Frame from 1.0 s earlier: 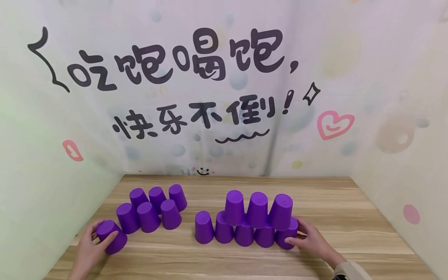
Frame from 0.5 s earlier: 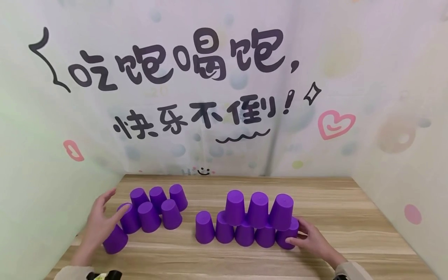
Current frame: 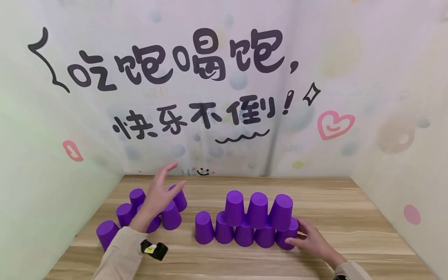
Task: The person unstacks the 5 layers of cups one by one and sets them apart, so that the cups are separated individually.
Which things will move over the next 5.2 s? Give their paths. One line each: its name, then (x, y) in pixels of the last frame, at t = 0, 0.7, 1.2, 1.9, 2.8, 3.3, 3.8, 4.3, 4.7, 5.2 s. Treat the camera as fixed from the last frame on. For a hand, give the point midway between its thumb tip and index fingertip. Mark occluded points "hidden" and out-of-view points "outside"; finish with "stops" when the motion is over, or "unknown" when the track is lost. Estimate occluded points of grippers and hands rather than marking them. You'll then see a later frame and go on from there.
purple cup: (234, 208) (234, 208) (235, 208) (182, 194) (139, 235) stops
left hand: (181, 173) (238, 192) (238, 198) (184, 184) (141, 223) (140, 225) (136, 225) (148, 196) (195, 176) (251, 184)

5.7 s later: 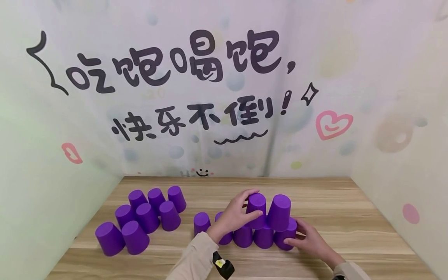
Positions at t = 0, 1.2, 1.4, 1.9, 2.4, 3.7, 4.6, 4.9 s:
purple cup: (256, 211) (202, 197) (186, 204) (163, 224) (157, 234) (149, 232) stops
left hand: (260, 200) (204, 187) (188, 193) (165, 212) (161, 224) (188, 186) (283, 196) (285, 202)

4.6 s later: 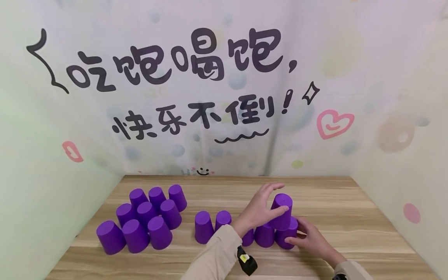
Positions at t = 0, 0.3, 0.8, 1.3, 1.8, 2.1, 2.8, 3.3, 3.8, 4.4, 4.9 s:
purple cup: (281, 212) (281, 212) (277, 207) (232, 181) (202, 186) (197, 191) (196, 198) (196, 197) stops
left hand: (285, 195) (286, 201) (281, 195) (236, 172) (204, 177) (200, 182) (197, 188) (196, 188) (195, 188) (190, 172) (201, 200)

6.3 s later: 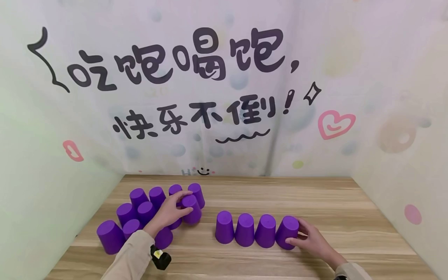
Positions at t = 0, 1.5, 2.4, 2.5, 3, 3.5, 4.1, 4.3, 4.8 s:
purple cup: (225, 227) (225, 227) (225, 227) (225, 227) (224, 227) (224, 228) (204, 223) (193, 223) (185, 230)
left hand: (192, 200) (192, 200) (217, 197) (221, 202) (226, 217) (226, 218) (204, 213) (194, 213) (189, 220)

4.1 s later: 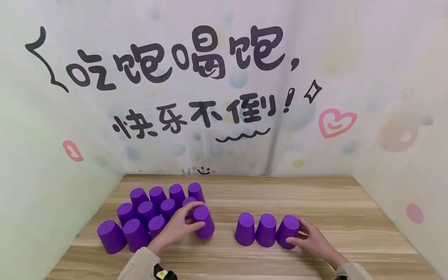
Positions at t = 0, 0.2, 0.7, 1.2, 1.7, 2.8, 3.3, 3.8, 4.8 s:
purple cup: (204, 222) (193, 222) (185, 230) (184, 230) (183, 231) (182, 225) stops
purple cup: (245, 229) (245, 229) (245, 229) (245, 229) (245, 229) (245, 229) (245, 229) (245, 229) (218, 195)
left hand: (204, 213) (194, 212) (189, 219) (185, 220) (184, 219) (231, 199) (249, 218) (248, 218) (218, 186)

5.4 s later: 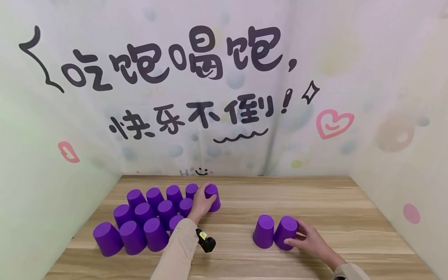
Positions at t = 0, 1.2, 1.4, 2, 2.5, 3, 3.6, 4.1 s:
purple cup: (264, 231) (264, 231) (264, 231) (264, 232) (262, 232) (235, 213) (213, 212) (211, 213)
left hand: (212, 188) (232, 176) (248, 189) (269, 222) (267, 221) (238, 203) (214, 201) (211, 202)

